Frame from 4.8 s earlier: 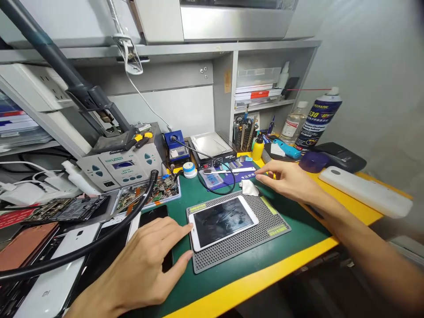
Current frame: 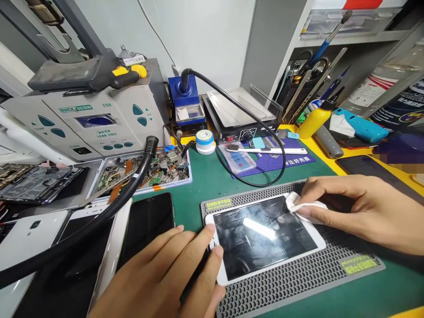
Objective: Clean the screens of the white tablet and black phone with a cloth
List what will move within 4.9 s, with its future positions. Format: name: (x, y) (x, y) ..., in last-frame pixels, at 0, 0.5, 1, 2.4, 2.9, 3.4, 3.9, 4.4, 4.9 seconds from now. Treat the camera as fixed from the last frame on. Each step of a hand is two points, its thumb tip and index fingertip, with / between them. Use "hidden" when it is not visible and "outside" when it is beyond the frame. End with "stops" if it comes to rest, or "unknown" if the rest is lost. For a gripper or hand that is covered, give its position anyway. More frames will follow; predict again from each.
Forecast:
white cleaning cloth: (299, 205) (304, 206) (310, 202) (331, 245) (299, 202) (267, 210) (219, 224) (202, 249) (204, 291)
right hand: (301, 215)/(301, 215) (304, 214)/(297, 212) (310, 210)/(301, 206) (318, 249)/(336, 244) (289, 204)/(291, 202) (259, 213)/(259, 207) (207, 229)/(211, 221) (199, 257)/(205, 250) (208, 303)/(210, 299)

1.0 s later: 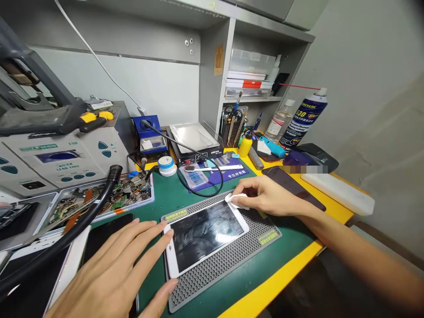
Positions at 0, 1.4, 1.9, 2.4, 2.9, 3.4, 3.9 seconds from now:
white cleaning cloth: (235, 200) (247, 225) (232, 202) (210, 211) (173, 228) (157, 249) (157, 280)
left hand: (160, 270)/(172, 236) (171, 278)/(170, 218) (170, 280)/(170, 220) (171, 284)/(166, 218) (170, 284)/(162, 219) (168, 288)/(157, 216) (171, 309)/(163, 224)
right hand: (232, 204)/(233, 204) (239, 229)/(252, 225) (224, 204)/(230, 203) (203, 214)/(206, 211) (162, 233)/(168, 228) (154, 255)/(161, 251) (159, 287)/(163, 287)

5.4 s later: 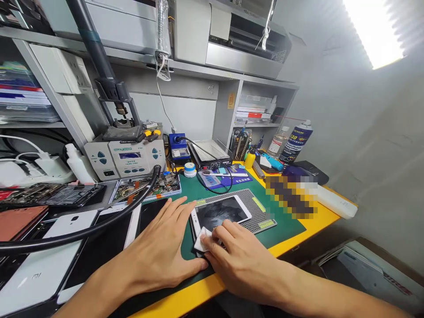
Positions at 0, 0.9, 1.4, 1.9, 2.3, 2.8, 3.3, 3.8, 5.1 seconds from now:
white cleaning cloth: (203, 239) (226, 233) (246, 226) (243, 220) (235, 207) (228, 207) (199, 218) (191, 223) (199, 253)
left hand: (200, 258)/(198, 206) (202, 262)/(198, 206) (202, 256)/(199, 205) (203, 253)/(199, 206) (202, 252)/(197, 205) (202, 251)/(196, 205) (201, 250)/(194, 204) (198, 249)/(193, 204) (199, 267)/(198, 207)
right hand: (211, 255)/(204, 244) (236, 243)/(229, 229) (256, 232)/(249, 217) (254, 220)/(245, 210) (247, 204)/(238, 199) (237, 204)/(229, 201) (209, 213)/(201, 206) (196, 221)/(190, 209) (209, 278)/(197, 238)

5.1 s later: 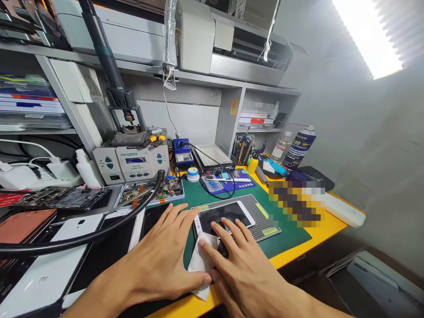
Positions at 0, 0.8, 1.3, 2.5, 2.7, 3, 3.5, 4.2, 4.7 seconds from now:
white cleaning cloth: (201, 261) (244, 243) (254, 237) (249, 233) (247, 231) (247, 229) (259, 225) (259, 246) (248, 250)
left hand: (202, 274)/(201, 213) (203, 274)/(206, 211) (203, 272)/(201, 211) (204, 266)/(205, 211) (204, 264)/(205, 211) (203, 260)/(206, 210) (235, 225)/(235, 218) (255, 251)/(242, 263) (253, 246)/(244, 261)
right hand: (212, 286)/(199, 244) (258, 249)/(243, 225) (266, 244)/(257, 221) (248, 250)/(240, 245) (248, 248)/(247, 251) (252, 243)/(247, 253) (273, 206)/(275, 213) (276, 230)/(267, 237) (256, 246)/(251, 250)

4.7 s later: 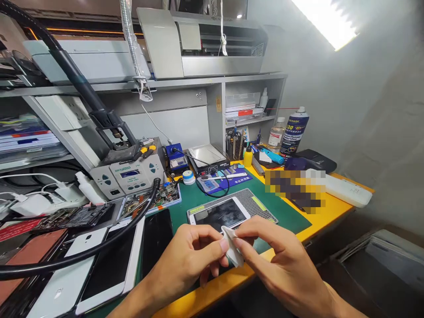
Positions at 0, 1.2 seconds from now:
left hand: (234, 242)/(231, 257) (235, 254)/(231, 255)
right hand: (239, 241)/(234, 247) (247, 250)/(241, 252)

